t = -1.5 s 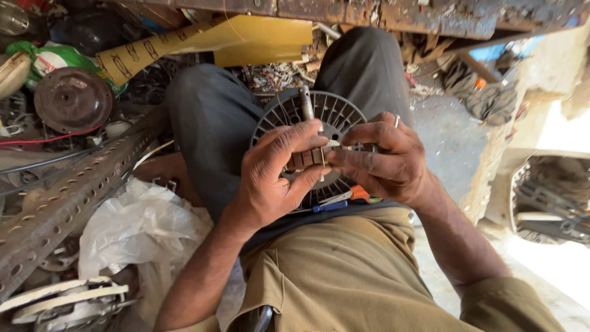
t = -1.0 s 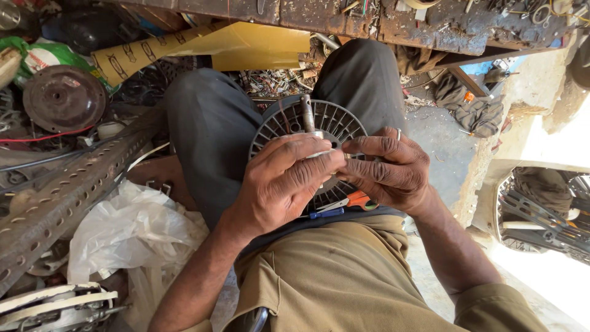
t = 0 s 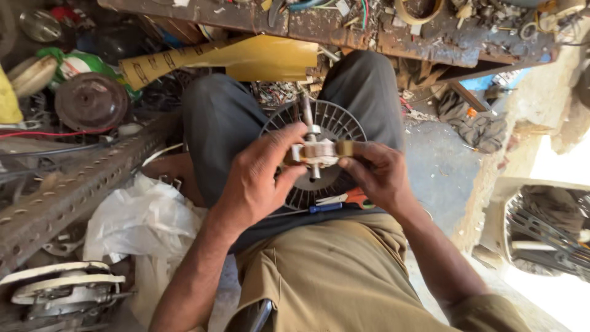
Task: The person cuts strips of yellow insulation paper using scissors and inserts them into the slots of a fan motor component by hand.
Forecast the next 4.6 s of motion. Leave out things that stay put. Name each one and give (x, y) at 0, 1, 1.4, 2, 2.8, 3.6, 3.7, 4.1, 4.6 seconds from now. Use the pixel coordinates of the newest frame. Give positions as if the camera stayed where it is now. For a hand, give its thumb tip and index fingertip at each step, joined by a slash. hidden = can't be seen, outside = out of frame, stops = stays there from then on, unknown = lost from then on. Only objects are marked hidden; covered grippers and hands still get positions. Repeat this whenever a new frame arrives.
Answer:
fan motor stator with shaft: (317, 152) (307, 159) (307, 159) (307, 159) (306, 146) (314, 148) (314, 150) (324, 155) (342, 148)
small yellow insulation paper strip: hidden hidden hidden (315, 177) (310, 159) (312, 160) (316, 156) (320, 156) hidden
left hand: (302, 171)/(297, 130) (306, 223)/(298, 195) (328, 241)/(332, 230) (303, 185)/(297, 179) (312, 171)/(301, 150) (313, 169)/(306, 162) (317, 172)/(309, 165) (308, 163)/(287, 111) (329, 163)/(338, 149)
right hand: (344, 164)/(348, 145) (371, 182)/(365, 159) (343, 211)/(329, 192) (329, 185)/(332, 174) (322, 181)/(326, 152) (320, 170)/(329, 152) (317, 168)/(331, 148) (324, 172)/(327, 120) (328, 170)/(331, 120)

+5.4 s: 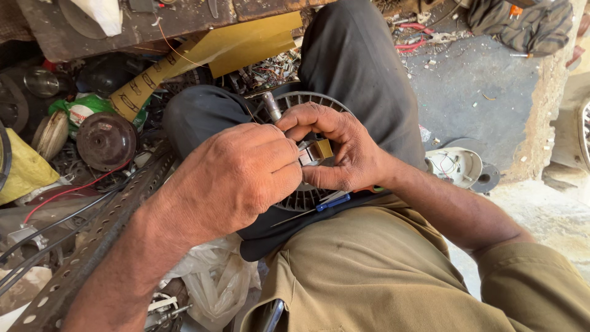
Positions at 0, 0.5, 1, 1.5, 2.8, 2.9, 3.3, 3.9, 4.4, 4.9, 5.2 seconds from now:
fan motor stator with shaft: (309, 152) (311, 154) (288, 171) (269, 174) (278, 158) (284, 164) (290, 157) (279, 184) (252, 207) (176, 280) (176, 280)
left hand: (288, 175)/(271, 184) (290, 179)/(272, 189) (281, 187)/(260, 146) (286, 180)/(250, 145) (287, 173)/(278, 165) (286, 176)/(281, 165) (296, 177)/(295, 162) (259, 212)/(231, 200) (270, 198)/(255, 173) (257, 213)/(251, 207) (241, 207)/(237, 198)
right hand: (300, 176)/(282, 127) (300, 179)/(287, 135) (300, 187)/(290, 155) (297, 178)/(284, 167) (299, 180)/(293, 160) (305, 182)/(304, 156) (312, 166)/(312, 147) (305, 136)/(283, 118) (255, 157)/(253, 150) (231, 219)/(217, 217) (198, 205)/(169, 206)

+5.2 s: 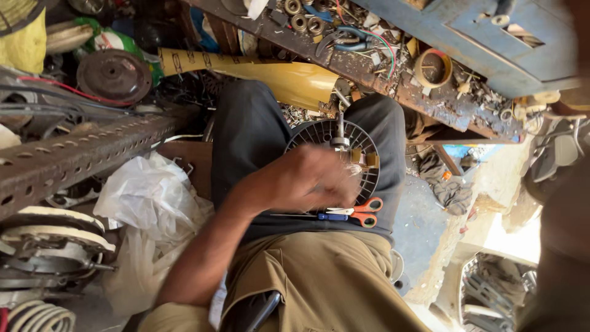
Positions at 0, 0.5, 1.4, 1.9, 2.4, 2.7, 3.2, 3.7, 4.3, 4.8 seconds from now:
fan motor stator with shaft: (352, 159) (352, 159) (349, 161) (327, 162) (348, 161) (351, 161) (345, 166) (344, 168) stops
thin copper wire: hidden hidden hidden hidden (361, 109) (371, 139) (340, 127) (354, 127) (356, 134) (362, 129)
left hand: (320, 167)/(319, 159) (291, 163)/(296, 160) (332, 181)/(334, 169) (332, 182)/(326, 161) (328, 144)/(338, 130) (326, 194)/(335, 184) (328, 192)/(333, 179) (332, 197)/(338, 178) (325, 198)/(333, 184) (349, 144)/(338, 141)
right hand: (370, 125)/(355, 114) (342, 149)/(322, 126) (343, 147)/(334, 147) (340, 168)/(341, 161) (373, 96)/(375, 93) (378, 145)/(382, 136) (355, 108)/(359, 104) (369, 100)/(368, 100) (372, 116)/(372, 113) (384, 104)/(383, 104)

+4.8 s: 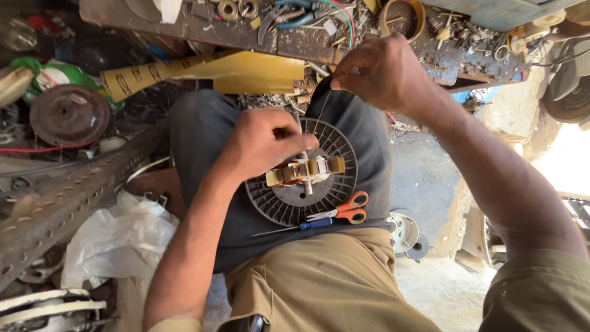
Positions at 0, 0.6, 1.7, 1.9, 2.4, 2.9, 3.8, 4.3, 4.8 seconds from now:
thin copper wire: (322, 113) (291, 129) (290, 108) (296, 107) (316, 116) (321, 198) hidden hidden hidden
left hand: (306, 137)/(295, 135) (301, 200)/(294, 192) (311, 195)/(303, 183) (311, 196)/(304, 181) (298, 154)/(289, 151) (311, 153)/(313, 146) (315, 174)/(319, 162) (302, 171)/(304, 164) (295, 178)/(291, 154)
right hand: (339, 79)/(339, 79) (299, 93)/(305, 89) (295, 89)/(304, 85) (300, 78)/(307, 80) (325, 88)/(325, 84) (354, 231)/(333, 217) (333, 175)/(340, 163) (323, 174)/(325, 161) (324, 144)/(302, 143)

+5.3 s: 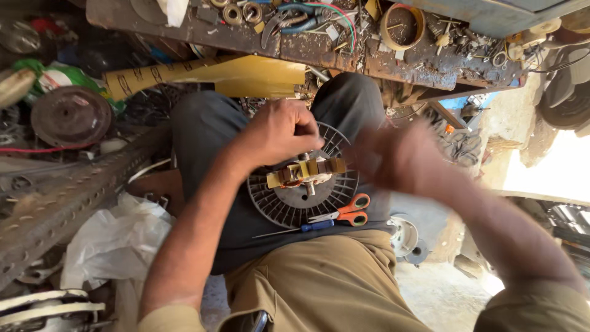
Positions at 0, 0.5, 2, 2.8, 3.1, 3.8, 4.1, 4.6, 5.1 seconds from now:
left hand: (318, 140)/(311, 137) (306, 151)/(292, 151) (309, 189)/(303, 183) (321, 148)/(307, 142) (313, 195)/(313, 186) (313, 174)/(303, 173) (314, 173)/(315, 159) (316, 154)/(314, 148) (321, 142)/(315, 136)
right hand: (349, 169)/(345, 158) (337, 109)/(336, 108) (335, 159)/(321, 158) (346, 124)/(351, 121) (335, 167)/(326, 164) (331, 114)/(320, 111) (341, 217)/(342, 214) (344, 203)/(342, 201) (348, 183)/(352, 184)

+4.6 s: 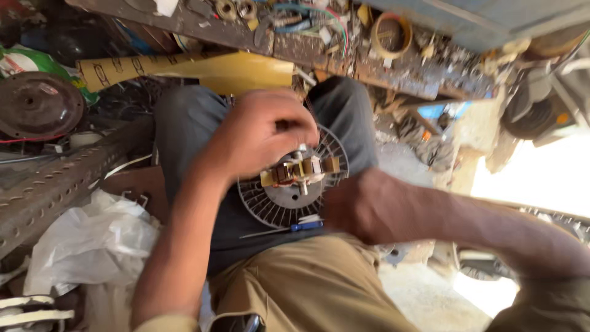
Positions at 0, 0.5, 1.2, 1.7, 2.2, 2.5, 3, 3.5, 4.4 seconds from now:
left hand: (313, 151)/(310, 145) (315, 139)/(309, 133) (311, 182)/(310, 176) (315, 169)/(306, 164) (306, 137)/(296, 132) (316, 171)/(308, 164) (316, 185)/(311, 179) (309, 193)/(311, 185) (314, 140)/(305, 133)
right hand: (338, 201)/(335, 199) (341, 181)/(344, 183) (334, 189)/(325, 186) (341, 206)/(333, 206) (339, 194)/(337, 189) (319, 114)/(316, 113) (329, 127)/(320, 122) (322, 157)/(322, 154) (337, 179)/(340, 175)

